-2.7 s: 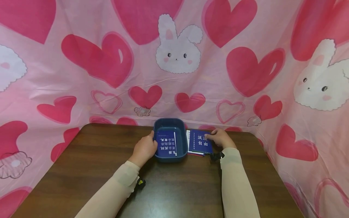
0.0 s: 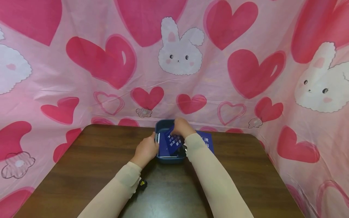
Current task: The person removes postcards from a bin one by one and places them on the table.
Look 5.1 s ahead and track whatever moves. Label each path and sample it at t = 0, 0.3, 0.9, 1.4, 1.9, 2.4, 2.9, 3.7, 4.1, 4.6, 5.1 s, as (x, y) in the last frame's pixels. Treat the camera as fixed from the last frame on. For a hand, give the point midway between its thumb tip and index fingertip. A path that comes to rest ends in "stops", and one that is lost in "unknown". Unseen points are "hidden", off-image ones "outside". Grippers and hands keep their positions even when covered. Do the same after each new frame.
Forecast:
blue postcard with a grid of white characters: (173, 140) (179, 134) (203, 133) (209, 138) (207, 142) stops
right hand: (173, 131) (179, 125) (205, 127) (212, 134) (211, 141) (211, 140) (209, 135) (174, 124) (168, 134) (166, 138) (170, 136)

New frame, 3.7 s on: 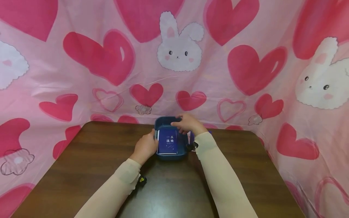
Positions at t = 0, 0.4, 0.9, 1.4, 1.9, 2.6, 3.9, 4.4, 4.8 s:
blue postcard with small white characters and stars: (167, 142) (167, 142) (167, 142) (168, 140) (171, 134) (184, 128) (209, 135) (206, 138) (204, 139)
right hand: (174, 122) (168, 131) (166, 135) (170, 134) (173, 125) (187, 122) (214, 133) (211, 136) (212, 138)

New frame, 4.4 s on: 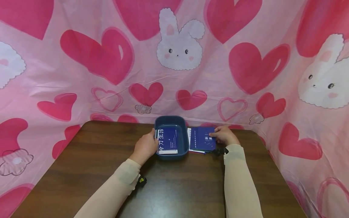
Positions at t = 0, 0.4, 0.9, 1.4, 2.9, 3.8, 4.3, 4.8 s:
blue postcard with a line of large white calligraphy: (167, 140) (167, 140) (167, 140) (167, 140) (166, 141) (169, 133) (180, 127) (199, 124)
right hand: (212, 136) (213, 138) (211, 133) (199, 123) (167, 133) (171, 124) (185, 119) (203, 120)

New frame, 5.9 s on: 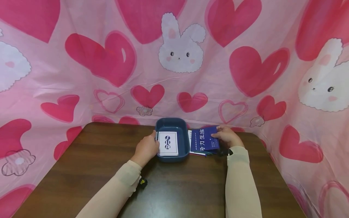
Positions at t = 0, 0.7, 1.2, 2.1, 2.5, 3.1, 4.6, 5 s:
white postcard with blue border and blue circles: (168, 143) (168, 143) (168, 143) (168, 143) (168, 143) (168, 144) (189, 126) (200, 126)
right hand: (213, 134) (215, 141) (213, 136) (177, 128) (168, 131) (168, 137) (193, 120) (206, 121)

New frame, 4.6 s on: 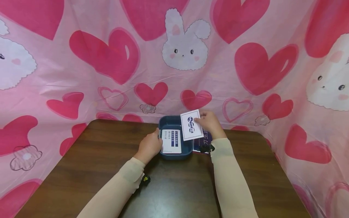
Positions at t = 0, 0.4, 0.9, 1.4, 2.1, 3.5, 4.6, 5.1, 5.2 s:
white postcard with blue border and blue circles: (192, 125) (203, 124) (215, 130) (215, 137) (215, 139) hidden (215, 139) stops
right hand: (196, 118) (209, 119) (220, 127) (219, 135) (221, 140) (190, 123) (170, 134) (176, 129) (177, 127)

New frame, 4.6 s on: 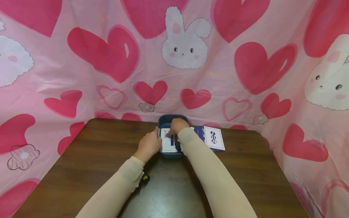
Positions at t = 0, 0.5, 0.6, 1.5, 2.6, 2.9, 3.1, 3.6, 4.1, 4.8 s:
white postcard with two blue text stripes: (170, 140) (172, 137) (174, 135) (197, 125) (218, 136) (217, 137) (216, 138) stops
right hand: (169, 133) (175, 128) (176, 126) (200, 118) (223, 132) (222, 134) (222, 136) (222, 135) (219, 126) (200, 118)

